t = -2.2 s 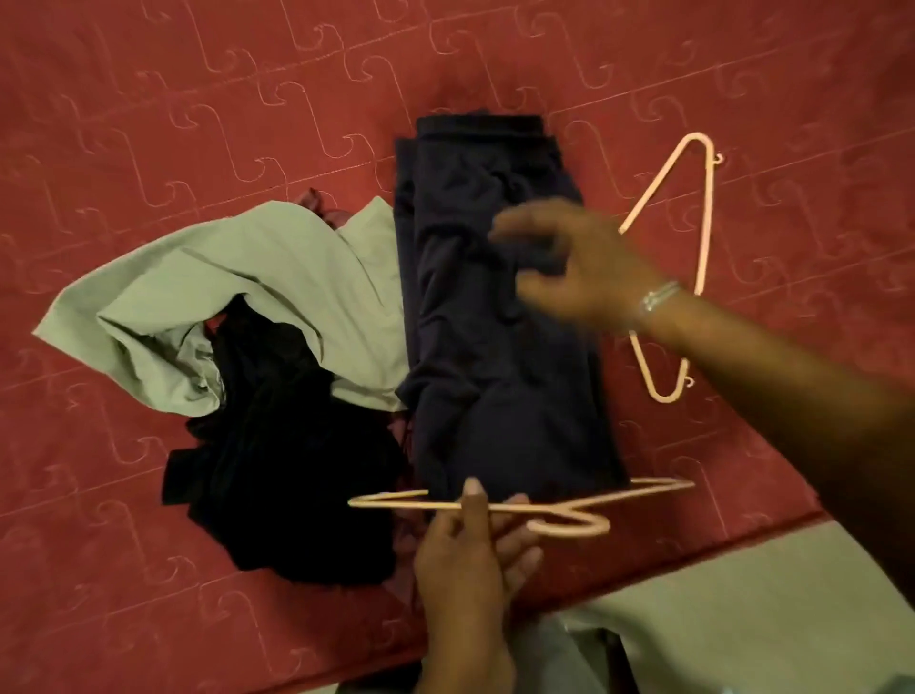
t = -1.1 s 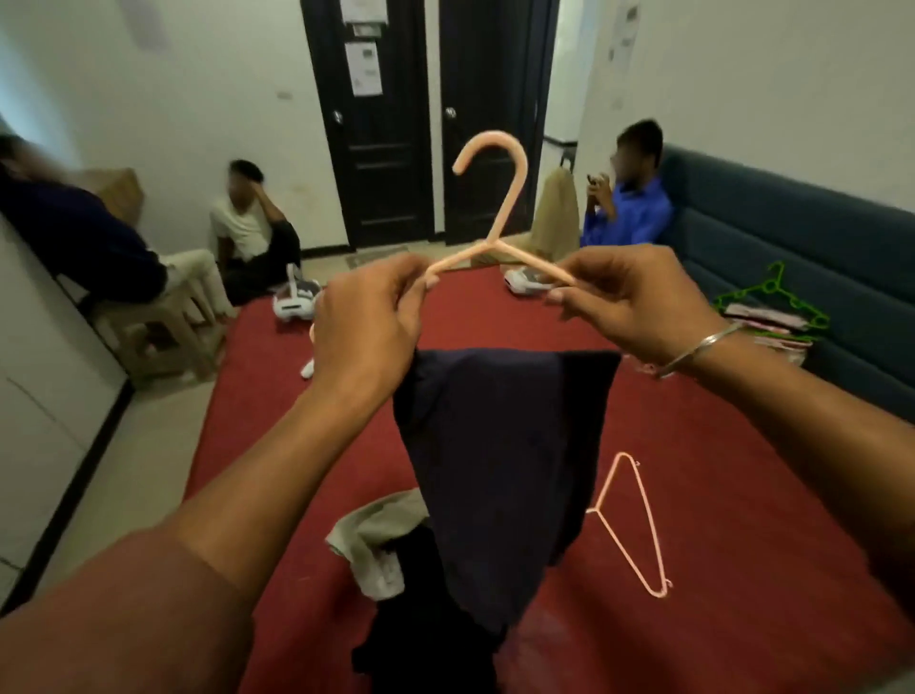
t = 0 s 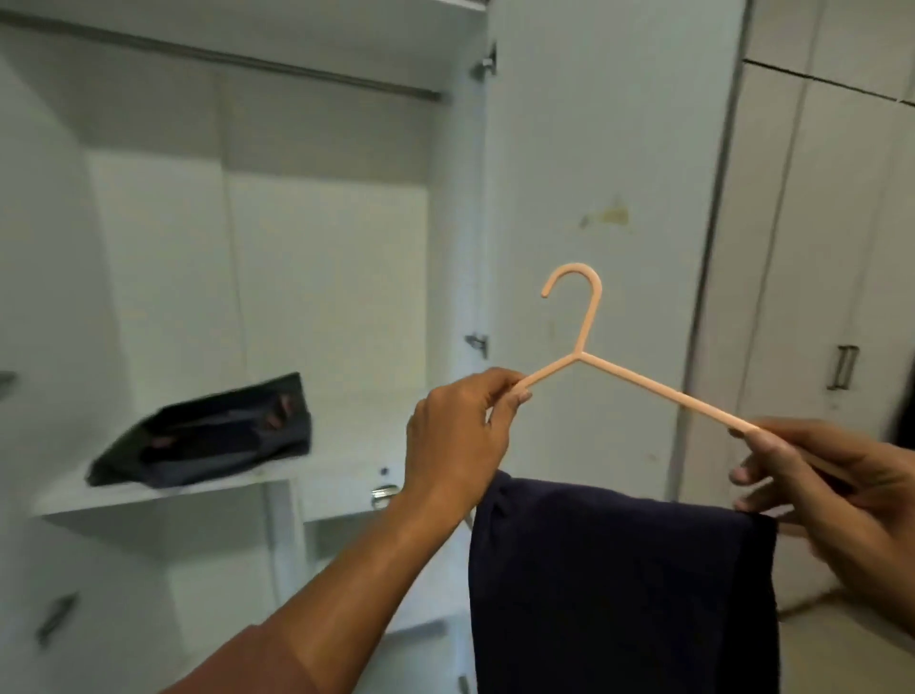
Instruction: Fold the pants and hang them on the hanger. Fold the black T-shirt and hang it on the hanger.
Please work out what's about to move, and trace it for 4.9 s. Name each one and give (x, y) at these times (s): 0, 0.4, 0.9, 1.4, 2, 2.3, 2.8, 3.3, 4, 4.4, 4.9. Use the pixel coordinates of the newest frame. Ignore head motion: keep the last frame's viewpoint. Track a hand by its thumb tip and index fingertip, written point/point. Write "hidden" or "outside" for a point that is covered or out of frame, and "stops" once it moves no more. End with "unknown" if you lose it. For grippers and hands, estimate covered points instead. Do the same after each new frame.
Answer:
navy pants: (622, 594) (396, 364) (388, 240) (400, 210) (367, 238) (356, 261) (356, 261) hidden hidden hidden hidden
peach plastic hanger: (579, 356) (339, 220) (350, 129) (361, 109) (358, 129) (361, 148) hidden hidden hidden hidden hidden
left hand: (525, 382)/(521, 378) (344, 259)/(349, 259) (375, 164)/(381, 173) (391, 148)/(386, 143) (388, 168)/(380, 162) (401, 216)/(390, 193) (560, 402)/(565, 358) outside unknown
right hand: (764, 442)/(733, 429) (426, 251)/(425, 253) (403, 126)/(403, 133) (396, 103)/(398, 108) (391, 130)/(399, 122) (403, 194)/(412, 184) (563, 369)/(575, 363) outside unknown

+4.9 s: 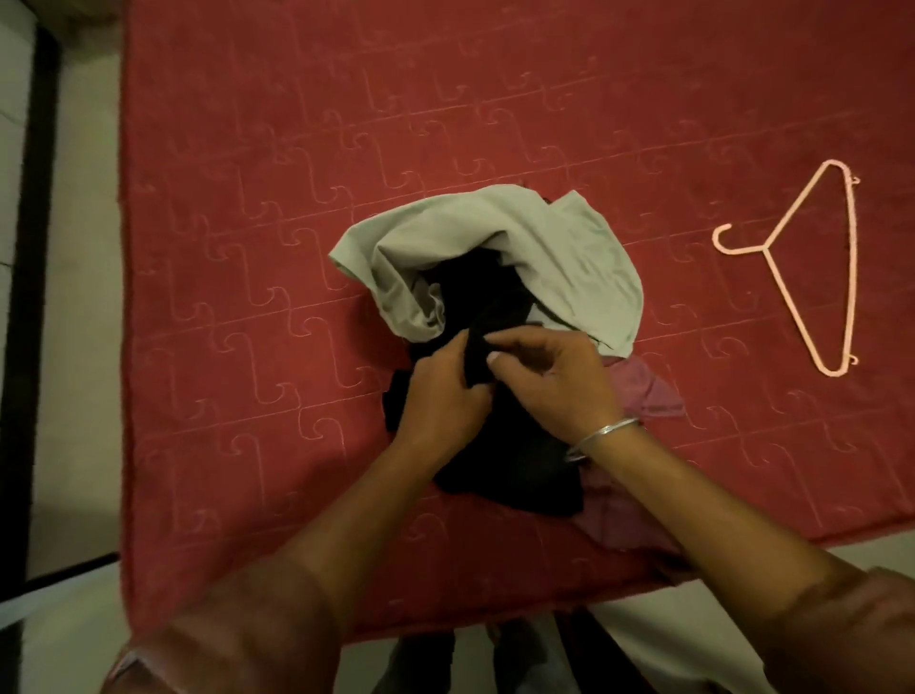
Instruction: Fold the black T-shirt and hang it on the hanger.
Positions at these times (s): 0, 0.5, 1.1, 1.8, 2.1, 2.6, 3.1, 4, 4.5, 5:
black printed T-shirt: (486, 408) (294, 403) (70, 313) (2, 212) (156, 363) (309, 521) (344, 439) (367, 425) (302, 439) (221, 292)
left hand: (489, 376)/(498, 354) (202, 284)/(224, 319) outside outside outside outside/(158, 679) (190, 427)/(169, 401) (310, 387)/(311, 392) (172, 374)/(187, 362) outside
right hand: (490, 355)/(481, 338) (310, 347)/(384, 351) (84, 189)/(53, 181) outside (427, 271)/(442, 246) (566, 570)/(524, 573) (444, 361)/(443, 331) (361, 513)/(372, 525) (361, 464)/(363, 476) (233, 305)/(255, 295)

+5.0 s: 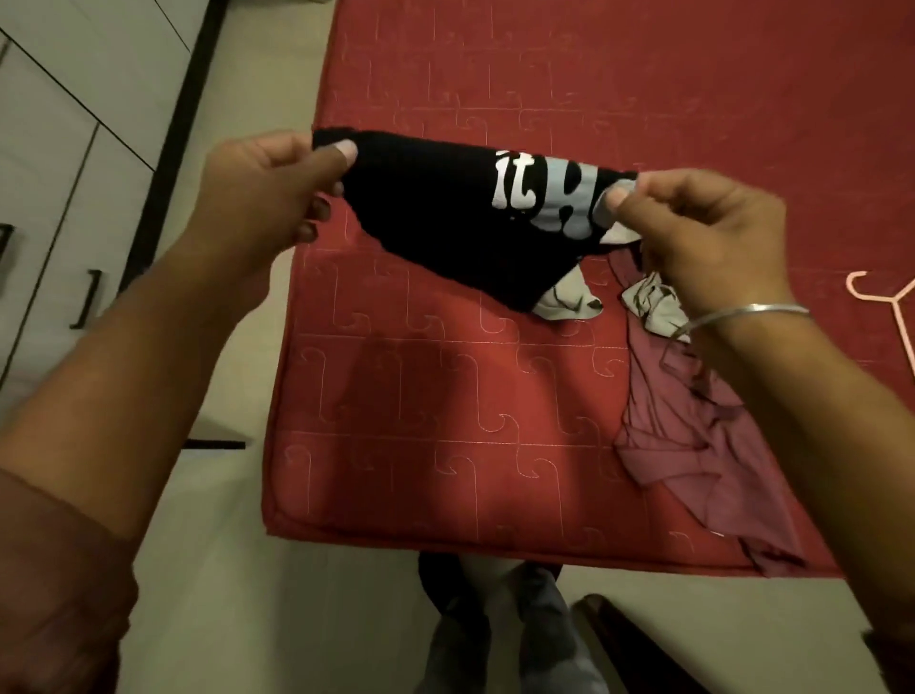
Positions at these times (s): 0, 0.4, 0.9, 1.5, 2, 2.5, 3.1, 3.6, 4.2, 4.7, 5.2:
peach plastic hanger: (895, 301) (895, 301) (895, 301) (895, 301) (892, 305) (767, 207) (547, 227) (528, 238) (495, 268) (479, 312) (469, 323)
black printed T-shirt: (479, 208) (452, 377) (449, 359) (449, 359) (449, 359) (449, 359) (449, 359) (449, 359) (462, 392) (464, 387) (459, 377)
left hand: (344, 145)/(348, 163) (397, 464)/(391, 457) (486, 472)/(456, 424) (836, 397)/(825, 360) (850, 412)/(863, 388) (602, 331)/(599, 327) (472, 336)/(465, 310) (470, 343)/(459, 305) (469, 338)/(469, 308) (470, 347)/(472, 335) (478, 356)/(484, 343)
right hand: (614, 193)/(617, 193) (534, 453)/(536, 450) (512, 480)/(520, 420) (837, 404)/(825, 381) outside (832, 304)/(810, 292) (578, 343)/(578, 322) (563, 329)/(561, 311) (555, 333)/(552, 315) (554, 332)/(548, 323) (554, 336)/(550, 338)

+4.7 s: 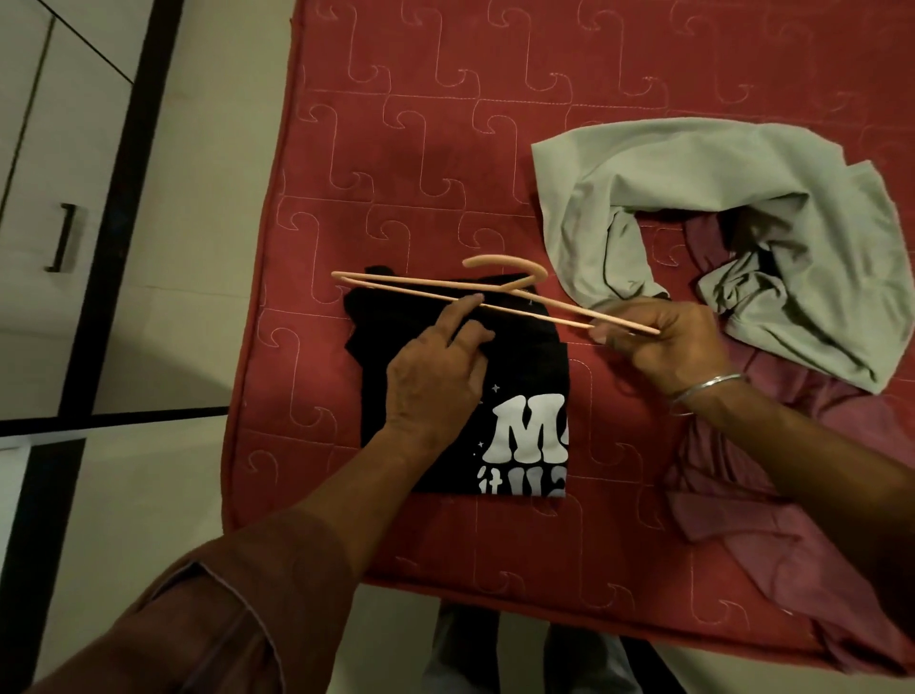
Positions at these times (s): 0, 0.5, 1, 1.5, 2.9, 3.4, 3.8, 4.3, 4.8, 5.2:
peach plastic hanger: (500, 291) (486, 305) (477, 380) (498, 419) (458, 464) (464, 523) (456, 539) (449, 553) (471, 591) (463, 494)
black printed T-shirt: (472, 393) (464, 386) (450, 380) (469, 388) (430, 417) (457, 381) (462, 384) (466, 387) (464, 390) (445, 413)
left hand: (481, 351)/(486, 334) (490, 369)/(499, 352) (509, 372)/(521, 301) (368, 433)/(340, 417) (319, 406)/(343, 408) (336, 459)/(356, 457) (336, 467)/(357, 469) (367, 515)/(384, 475) (365, 545)/(367, 514) (283, 527)/(293, 509)
right hand: (599, 335)/(592, 326) (599, 341)/(593, 347) (612, 369)/(593, 381) (608, 400)/(604, 417) (418, 392)/(415, 377) (500, 342)/(481, 307) (563, 524)/(554, 458) (593, 523)/(576, 479) (597, 550)/(587, 504) (608, 540)/(589, 521)

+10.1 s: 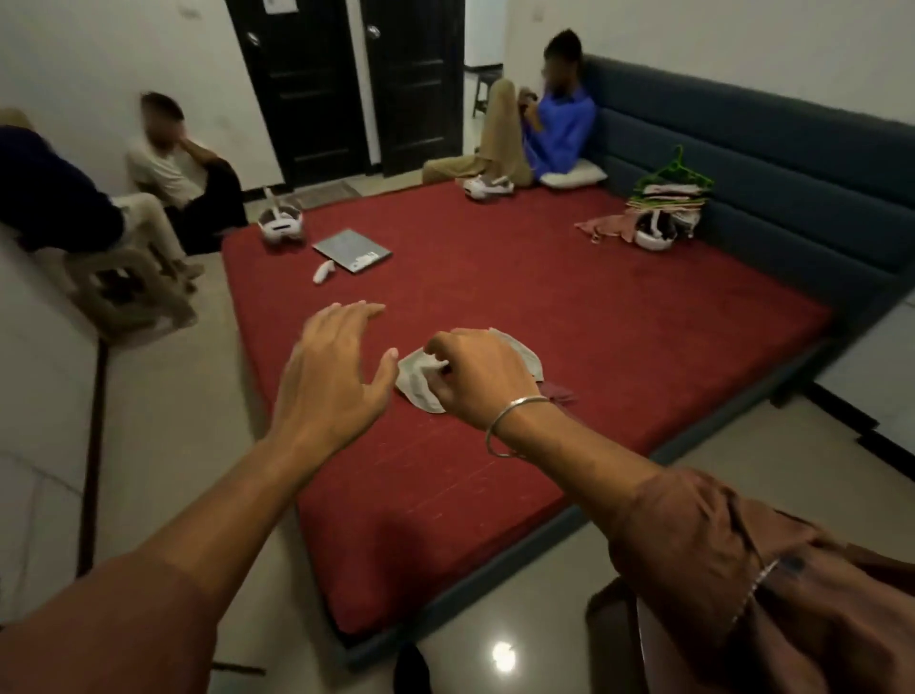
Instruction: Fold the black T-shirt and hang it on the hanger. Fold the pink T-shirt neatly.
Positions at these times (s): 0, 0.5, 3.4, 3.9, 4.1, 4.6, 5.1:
pink T-shirt: (555, 393) (555, 393) (374, 292) (404, 432) (410, 441) (409, 452) (407, 424)
left hand: (391, 353)/(378, 310) (462, 365)/(461, 353) (300, 312)/(308, 312) (393, 501)/(386, 501) (395, 491)/(382, 488) (412, 412)/(391, 402) (324, 380)/(316, 368)
right hand: (427, 371)/(429, 357) (496, 368)/(500, 364) (416, 247)/(413, 249) (480, 433)/(488, 435) (481, 433)/(489, 427) (448, 389)/(449, 387) (409, 325)/(410, 324)

